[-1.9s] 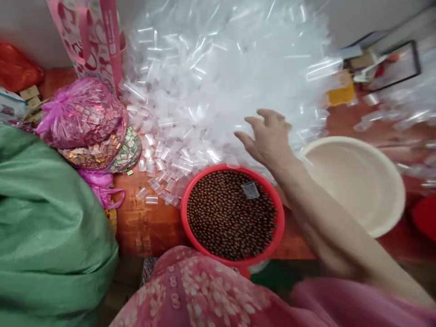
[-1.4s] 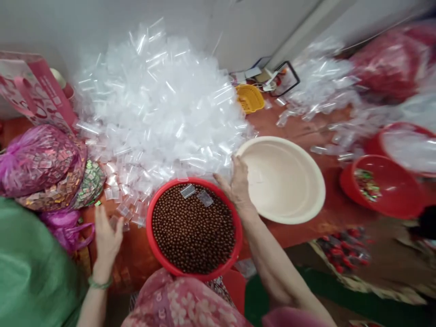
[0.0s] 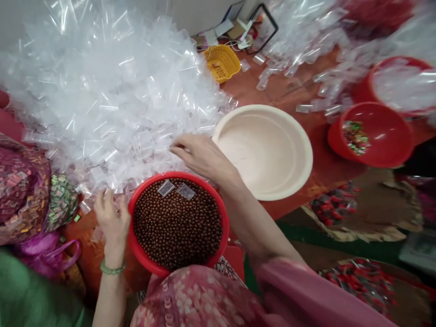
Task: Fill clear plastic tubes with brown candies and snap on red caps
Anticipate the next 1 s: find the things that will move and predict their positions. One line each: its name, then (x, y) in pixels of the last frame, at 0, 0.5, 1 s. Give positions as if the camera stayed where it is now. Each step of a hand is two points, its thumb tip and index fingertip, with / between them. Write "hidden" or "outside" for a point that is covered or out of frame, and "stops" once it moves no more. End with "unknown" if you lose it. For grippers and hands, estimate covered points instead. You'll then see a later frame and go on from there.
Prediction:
left hand: (123, 197)/(113, 188) (171, 193)/(170, 179) (196, 199)/(197, 194)
right hand: (169, 149)/(172, 156) (203, 173)/(202, 168) (190, 165)/(196, 156)

